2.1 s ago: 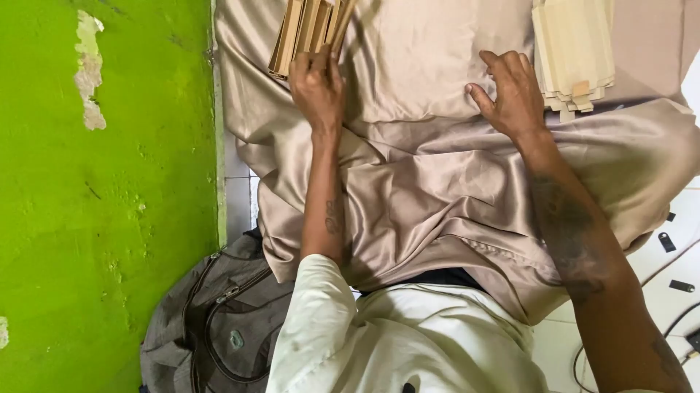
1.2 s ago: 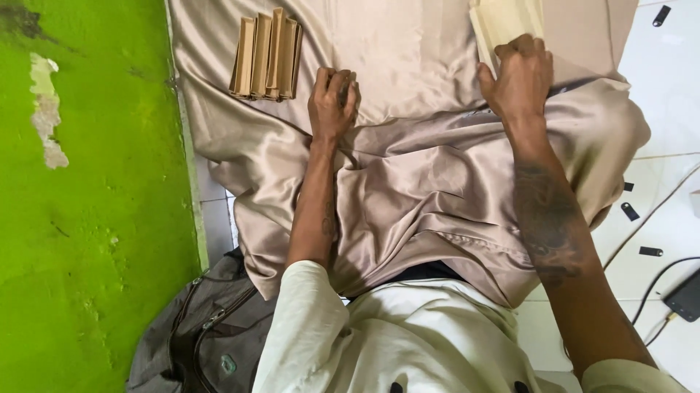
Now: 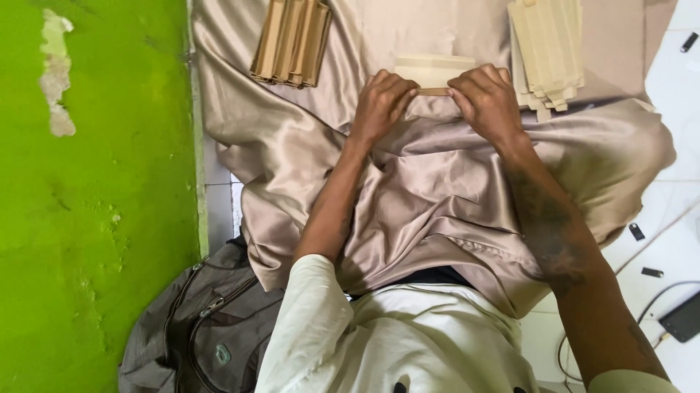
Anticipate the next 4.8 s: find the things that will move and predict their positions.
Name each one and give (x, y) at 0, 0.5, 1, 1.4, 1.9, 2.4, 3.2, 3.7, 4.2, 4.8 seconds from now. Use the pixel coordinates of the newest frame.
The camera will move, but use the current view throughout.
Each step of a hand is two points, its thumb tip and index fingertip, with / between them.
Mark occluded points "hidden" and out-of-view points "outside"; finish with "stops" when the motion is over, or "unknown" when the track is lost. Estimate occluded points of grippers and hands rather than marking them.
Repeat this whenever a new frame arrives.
left hand: (416, 90)/(416, 86) (410, 82)/(406, 81) (415, 88)/(411, 88) (416, 84)/(407, 72) (416, 97)/(413, 88) (415, 101)/(409, 100) (437, 117)/(429, 90) (424, 116)/(415, 93) (419, 116)/(427, 89) (433, 102)/(409, 79)
right hand: (449, 93)/(450, 83) (452, 94)/(447, 84) (446, 94)/(453, 87) (449, 81)/(462, 71) (456, 101)/(460, 85) (464, 91)/(476, 88) (449, 114)/(438, 98) (446, 124)/(447, 94) (436, 129)/(437, 92) (431, 130)/(436, 98)

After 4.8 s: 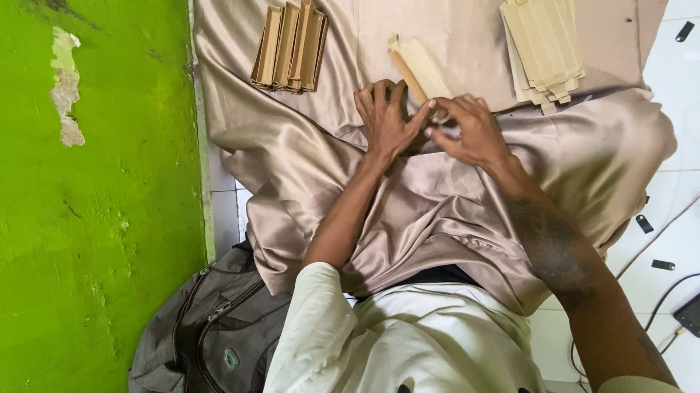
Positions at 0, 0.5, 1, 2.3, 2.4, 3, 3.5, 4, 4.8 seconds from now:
tan cardboard box blank: (420, 72) (423, 68) (432, 97) (435, 87) (436, 89) (435, 102) (435, 94) stops
left hand: (430, 104)/(406, 83) (426, 100)/(407, 74) (403, 95)/(409, 76) (422, 103)/(424, 99) (424, 105)/(423, 100) (425, 111)/(422, 108) (419, 100)/(416, 99) (411, 98)/(403, 100) (411, 101)/(402, 84)
right hand: (430, 132)/(433, 101) (448, 121)/(454, 75) (437, 120)/(443, 90) (451, 112)/(441, 96) (450, 116)/(441, 100) (446, 112)/(446, 105) (449, 97)/(456, 96) (450, 93)/(472, 86) (446, 103)/(457, 90)

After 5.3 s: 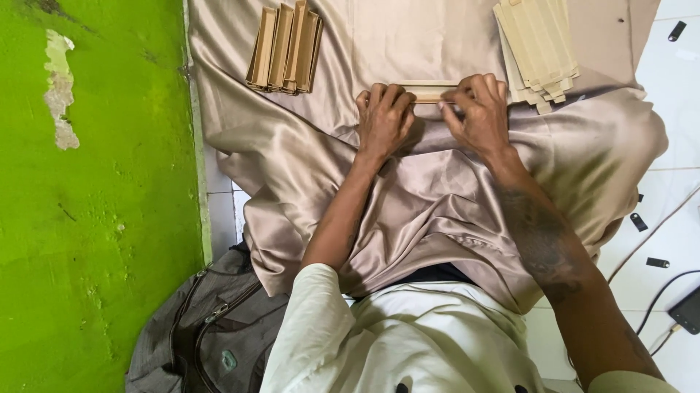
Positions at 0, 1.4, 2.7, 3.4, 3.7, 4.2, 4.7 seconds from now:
tan cardboard box blank: (428, 94) (425, 107) (434, 93) (424, 82) stops
left hand: (411, 108)/(412, 103) (408, 109)/(406, 100) (428, 130)/(427, 121) (411, 117)/(422, 96) (420, 135)/(423, 104) (422, 120)/(419, 95) (418, 114)/(418, 88)
right hand: (442, 105)/(447, 101) (445, 114)/(442, 103) (441, 114)/(432, 108) (432, 119)/(425, 102) (442, 106)/(444, 96) (440, 123)/(435, 92) (436, 111)/(434, 91)

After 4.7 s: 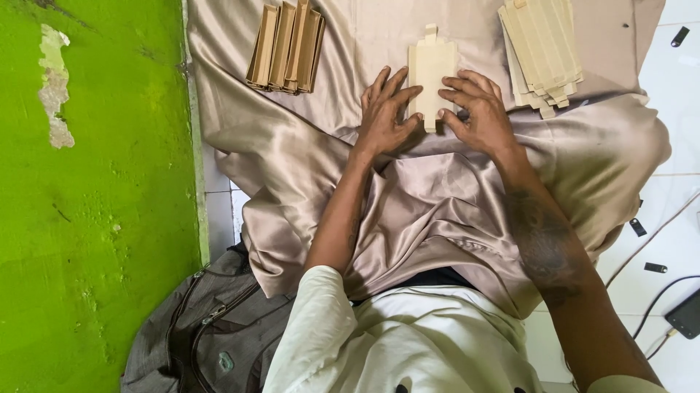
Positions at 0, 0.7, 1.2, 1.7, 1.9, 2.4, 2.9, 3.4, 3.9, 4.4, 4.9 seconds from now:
tan cardboard box blank: (432, 81) (439, 68) (425, 108) (448, 66) (448, 63) (443, 73) (442, 73) (439, 73) (437, 76) (416, 81) (435, 82)
left hand: (422, 115)/(421, 89) (418, 95)/(413, 73) (404, 114)/(422, 95) (440, 120)/(439, 96) (423, 125)/(443, 84) (433, 117)/(431, 98) (433, 107)/(431, 96) (448, 113)/(432, 88) (428, 110)/(430, 84) (418, 103)/(420, 92) (415, 93)/(413, 84)
right hand: (439, 113)/(438, 92) (435, 100)/(435, 87) (448, 115)/(446, 77) (438, 105)/(447, 93) (451, 123)/(449, 92) (458, 116)/(450, 105) (455, 105)/(450, 100) (457, 95)/(450, 88) (438, 127)/(447, 87) (443, 114)/(453, 84) (460, 87)/(462, 82)

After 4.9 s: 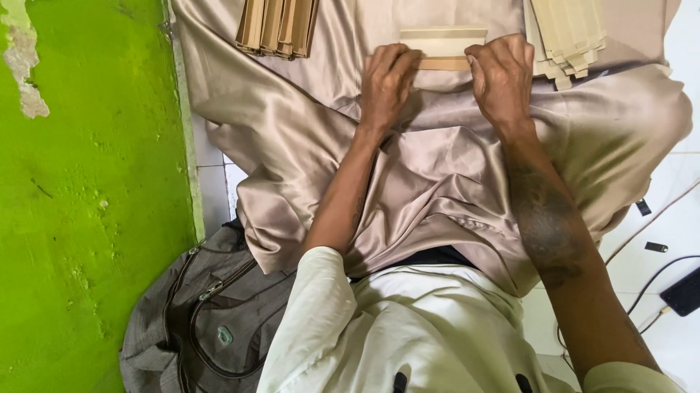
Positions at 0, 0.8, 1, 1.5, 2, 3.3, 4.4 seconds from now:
tan cardboard box blank: (442, 49) (442, 52) (443, 52) (446, 54) (440, 62) stops
left hand: (420, 61)/(418, 50) (412, 71)/(410, 65) (420, 82)/(411, 71) (422, 77)/(416, 50) (428, 79)/(416, 53) (437, 79)/(428, 72) (437, 71)/(434, 66)
right hand: (469, 55)/(471, 49) (460, 72)/(454, 64) (456, 94)/(455, 68) (463, 62)/(479, 24) (449, 77)/(456, 56) (450, 74)/(457, 65) (464, 61)/(465, 61)

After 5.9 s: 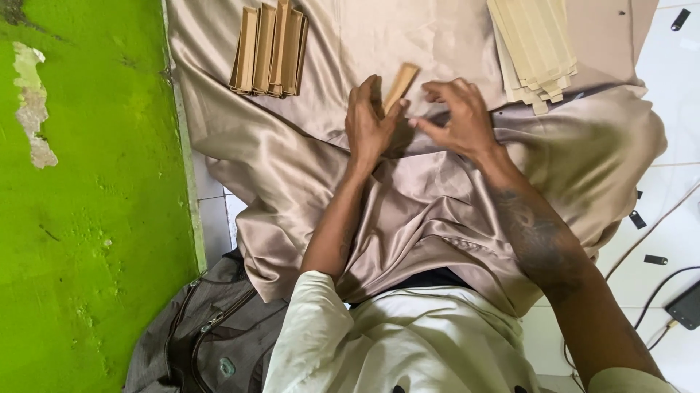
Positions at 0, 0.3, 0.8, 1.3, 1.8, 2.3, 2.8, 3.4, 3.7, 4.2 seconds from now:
tan cardboard box blank: (398, 91) (411, 90) (414, 97) (417, 99) (418, 92) (418, 95) (413, 95) (420, 91) stops
left hand: (404, 102)/(377, 75) (399, 92)/(391, 76) (396, 110)/(390, 80) (408, 109)/(403, 95) (412, 103)/(407, 88) (413, 105)/(417, 98) (417, 105)/(418, 93) (413, 100)/(412, 88) (416, 104)/(413, 85) (419, 104)/(414, 89)
right hand: (415, 123)/(422, 88) (412, 127)/(414, 90) (426, 111)/(429, 82) (425, 105)/(432, 81) (453, 90)/(449, 83) (450, 86)/(452, 69) (446, 84)/(455, 62) (441, 99)/(442, 75) (442, 105)/(444, 79) (455, 88)/(465, 68)

